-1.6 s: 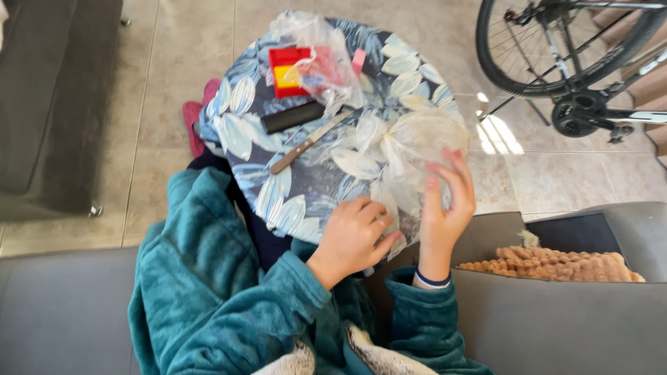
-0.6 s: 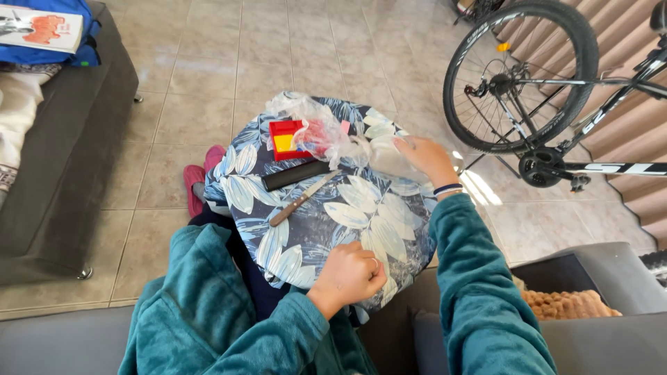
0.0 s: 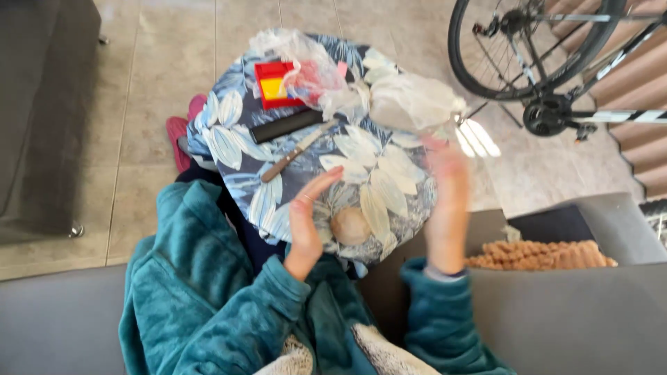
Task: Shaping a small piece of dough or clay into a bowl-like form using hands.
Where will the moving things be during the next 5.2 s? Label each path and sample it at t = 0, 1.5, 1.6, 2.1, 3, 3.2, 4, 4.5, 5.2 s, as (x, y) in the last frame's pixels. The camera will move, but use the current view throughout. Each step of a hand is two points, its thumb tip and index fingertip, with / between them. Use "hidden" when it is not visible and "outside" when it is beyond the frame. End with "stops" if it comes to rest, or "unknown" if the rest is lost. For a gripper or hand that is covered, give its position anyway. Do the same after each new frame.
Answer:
small lump of grey clay: (351, 225) hidden hidden (361, 228) (364, 243) (357, 228) stops
left hand: (301, 195)/(343, 177) (268, 203)/(316, 205) (272, 203)/(317, 197) (368, 249)/(357, 203) (364, 262)/(371, 216) (368, 256)/(335, 191) (357, 243)/(347, 228) (363, 246)/(349, 227) (368, 258)/(356, 200)
right hand: (454, 155)/(436, 138) (323, 216)/(326, 206) (332, 214)/(331, 195) (369, 223)/(363, 210) (374, 248)/(355, 215) (374, 235)/(355, 209) (366, 244)/(352, 218) (373, 241)/(359, 218) (384, 215)/(359, 205)

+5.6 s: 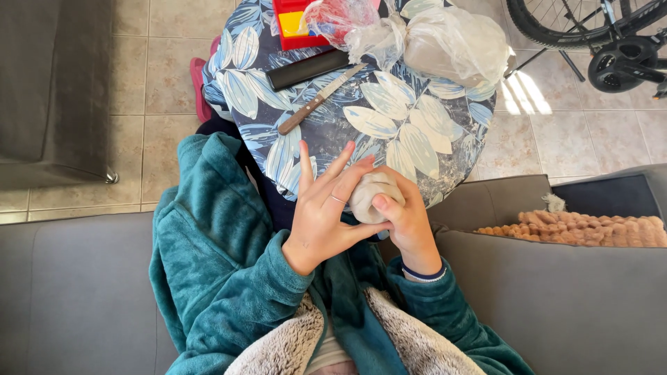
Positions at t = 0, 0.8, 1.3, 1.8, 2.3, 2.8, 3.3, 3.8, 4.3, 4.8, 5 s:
small lump of grey clay: (375, 197) (356, 183) (359, 188) (360, 165) (348, 170) (350, 175) (347, 177) (348, 173) (359, 196) (357, 197) (354, 183)
left hand: (391, 226)/(367, 164) (368, 193)/(347, 157) (362, 192)/(349, 167) (362, 190)/(341, 140) (363, 195)/(329, 136) (358, 202)/(343, 145) (353, 203)/(341, 144) (365, 197)/(335, 149) (371, 209)/(340, 183) (341, 218)/(359, 174) (337, 187)/(349, 164)
right hand: (380, 197)/(362, 181) (374, 193)/(354, 156) (361, 195)/(360, 163) (363, 165)/(363, 146) (373, 154)/(373, 149) (350, 173)/(380, 161) (350, 176)/(379, 171) (372, 174)/(385, 171) (366, 211)/(375, 186) (373, 214)/(385, 190) (364, 205)/(393, 186)

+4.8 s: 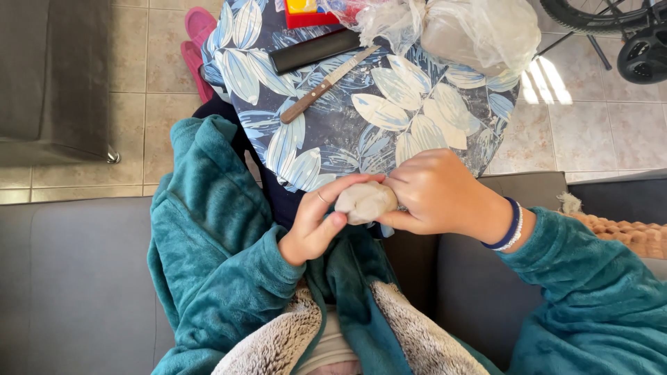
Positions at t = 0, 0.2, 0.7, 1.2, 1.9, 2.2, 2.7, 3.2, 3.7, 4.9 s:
small lump of grey clay: (366, 202) (363, 186) (365, 190) (359, 178) (347, 189) (348, 188) (336, 169) (349, 173) (346, 155) (336, 184)
left hand: (348, 226)/(369, 178) (344, 190)/(358, 164) (341, 174)/(363, 162) (352, 198)/(350, 158) (338, 211)/(335, 171) (338, 200)/(336, 162) (314, 179)/(318, 147) (285, 164)/(327, 136) (314, 115)/(350, 114) (318, 156)/(340, 134)
right hand: (382, 220)/(396, 195) (372, 211)/(404, 190) (366, 195)/(387, 188) (380, 179)/(380, 156) (373, 191)/(362, 167) (367, 190)/(361, 166) (358, 171)/(353, 139) (369, 170)/(370, 150) (347, 172)/(358, 136) (352, 184)/(367, 171)

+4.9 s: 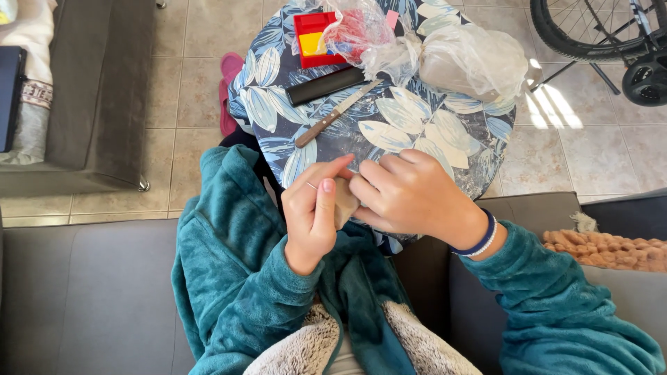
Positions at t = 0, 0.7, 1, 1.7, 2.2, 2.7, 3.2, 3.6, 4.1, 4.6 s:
small lump of grey clay: (342, 201) (328, 194) (335, 193) (338, 199) (342, 197) (344, 198) (327, 194) (327, 201) (331, 211) (331, 204)
left hand: (324, 175)/(343, 157) (312, 173)/(325, 153) (312, 175)/(328, 150) (318, 179)/(339, 164) (324, 175)/(342, 160) (326, 181)/(344, 153) (315, 179)/(330, 156) (301, 190)/(298, 150) (290, 195)/(322, 149) (300, 182)/(342, 160)
right hand: (356, 202)/(369, 189) (346, 211)/(358, 181) (335, 211)/(365, 182) (343, 207)/(351, 194) (342, 209)/(360, 189) (345, 203)/(360, 191) (337, 199)/(358, 183) (331, 205)/(344, 199) (337, 219)/(348, 203) (343, 213)/(366, 200)

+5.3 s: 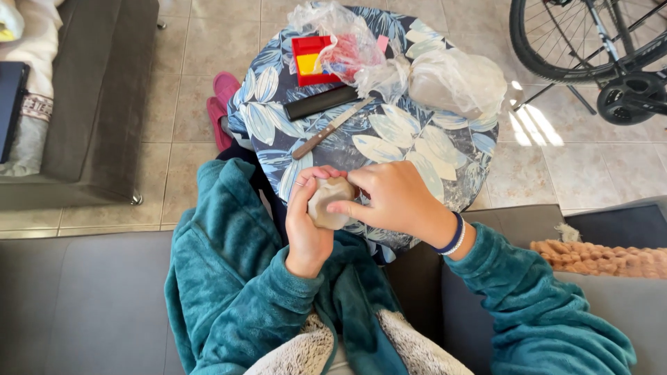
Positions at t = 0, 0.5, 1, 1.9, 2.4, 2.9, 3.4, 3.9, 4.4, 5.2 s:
small lump of grey clay: (331, 202) (330, 213) (325, 222) (319, 219) (318, 213) (335, 181) (337, 186) (340, 187) (338, 191) (340, 195)
left hand: (309, 182)/(322, 178) (308, 191)/(324, 187) (297, 210)/(308, 200) (291, 212)/(301, 201) (285, 208)/(299, 193) (332, 187)/(333, 159) (337, 195)/(252, 146) (335, 192)/(260, 153) (337, 201)/(253, 153) (333, 214)/(258, 156)
right hand: (331, 211)/(355, 192) (337, 213)/(359, 205) (334, 238)/(358, 209) (328, 230)/(342, 215) (332, 219)/(343, 218) (358, 181)/(361, 162) (352, 203)/(333, 162) (357, 185)/(352, 172) (356, 194)/(338, 163) (357, 187)/(345, 158)

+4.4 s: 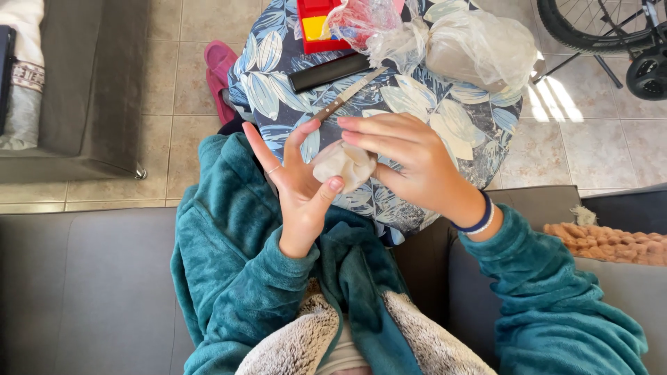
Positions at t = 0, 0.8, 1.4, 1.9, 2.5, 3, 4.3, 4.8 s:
small lump of grey clay: (343, 167) (345, 172) (346, 151) stops
left hand: (342, 178)/(249, 123) (338, 192)/(255, 126) (367, 180)/(345, 124) (362, 174)/(345, 123) (361, 169)/(344, 123) (360, 169)/(344, 122) (355, 169)/(339, 122) (355, 173)/(339, 122)
right hand: (363, 171)/(344, 136) (364, 163)/(352, 130) (371, 147)/(366, 140) (361, 152)/(350, 143) (364, 146)/(351, 138) (367, 147)/(351, 131) (366, 143)/(345, 135) (362, 143)/(358, 126)

